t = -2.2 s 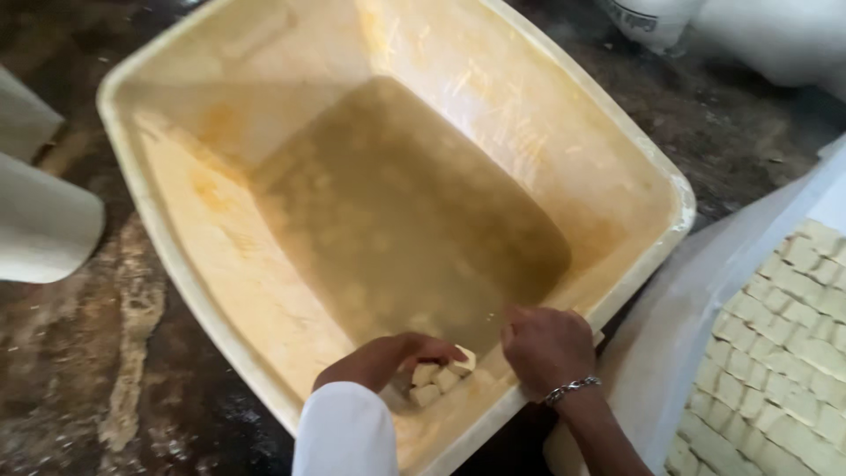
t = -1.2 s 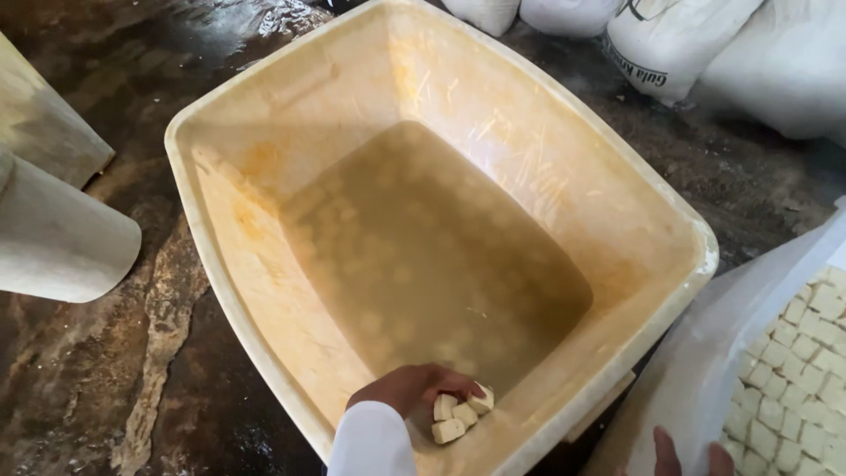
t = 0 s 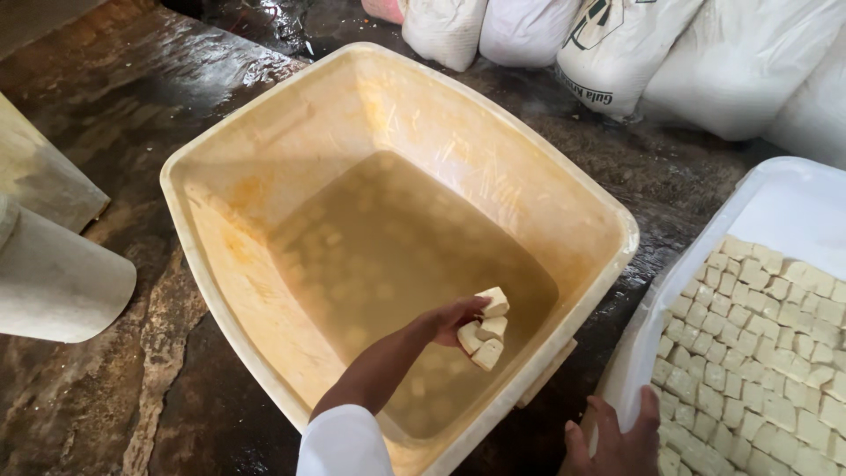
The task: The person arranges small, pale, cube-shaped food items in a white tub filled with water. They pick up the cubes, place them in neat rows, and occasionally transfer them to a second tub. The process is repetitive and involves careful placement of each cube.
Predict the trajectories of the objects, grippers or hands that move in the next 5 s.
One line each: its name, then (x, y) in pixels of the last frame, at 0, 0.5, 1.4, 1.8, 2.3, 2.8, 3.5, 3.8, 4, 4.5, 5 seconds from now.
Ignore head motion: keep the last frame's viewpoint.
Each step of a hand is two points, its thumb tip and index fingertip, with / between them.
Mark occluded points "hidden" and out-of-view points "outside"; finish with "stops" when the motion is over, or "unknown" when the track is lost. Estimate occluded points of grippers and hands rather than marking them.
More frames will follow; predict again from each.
handful of pale tofu cubes: (485, 328) (486, 282) outside outside outside hidden hidden hidden hidden hidden hidden
left hand: (485, 297)/(497, 317) (464, 256)/(484, 262) (818, 426)/(826, 441) outside/(783, 467) (484, 293)/(469, 315) (408, 300)/(397, 306) (443, 285)/(434, 289) stops
right hand: (570, 425)/(595, 399) (579, 416)/(605, 392) outside outside/(798, 469) outside/(808, 460) (476, 321)/(477, 315) (435, 390)/(442, 386) (435, 392)/(441, 388) (430, 392)/(436, 390) (425, 392)/(431, 392) (421, 398)/(427, 399)

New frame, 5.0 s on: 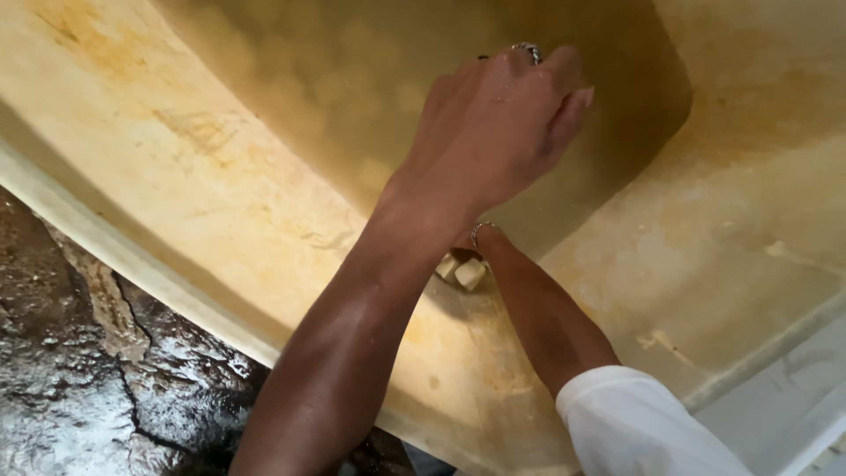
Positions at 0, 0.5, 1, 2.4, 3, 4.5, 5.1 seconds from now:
handful of pale tofu cubes: (461, 270) (468, 266) (459, 279) (822, 457) hidden hidden hidden
left hand: (582, 93)/(549, 90) (589, 91)/(559, 79) (578, 104)/(552, 96) (483, 226)/(476, 199) (523, 336)/(519, 310) (427, 180)/(422, 183) (405, 235)/(394, 245)
right hand: (421, 221)/(424, 220) (423, 219)/(425, 219) (414, 219)/(412, 223) outside outside (484, 226)/(497, 222) (456, 235)/(466, 237)

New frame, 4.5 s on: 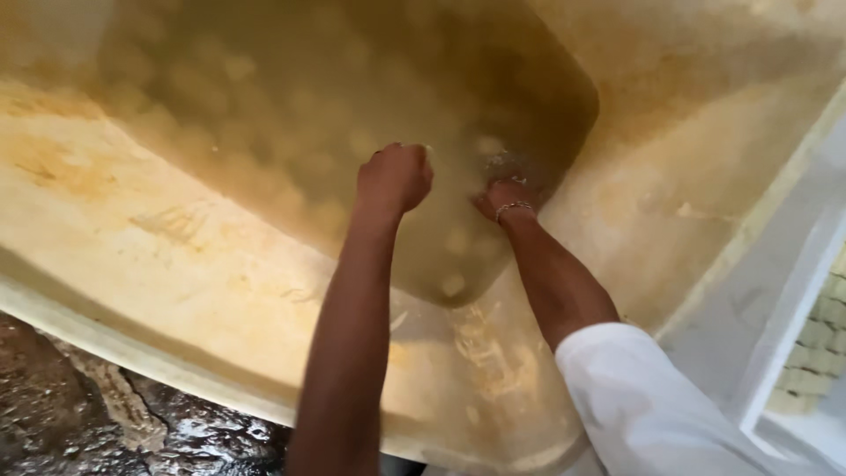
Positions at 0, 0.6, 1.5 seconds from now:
left hand: (421, 165)/(416, 168) (405, 213)/(396, 223) (410, 200)/(402, 219)
right hand: (474, 197)/(484, 191) (450, 207)/(459, 207) (433, 222)/(411, 247)

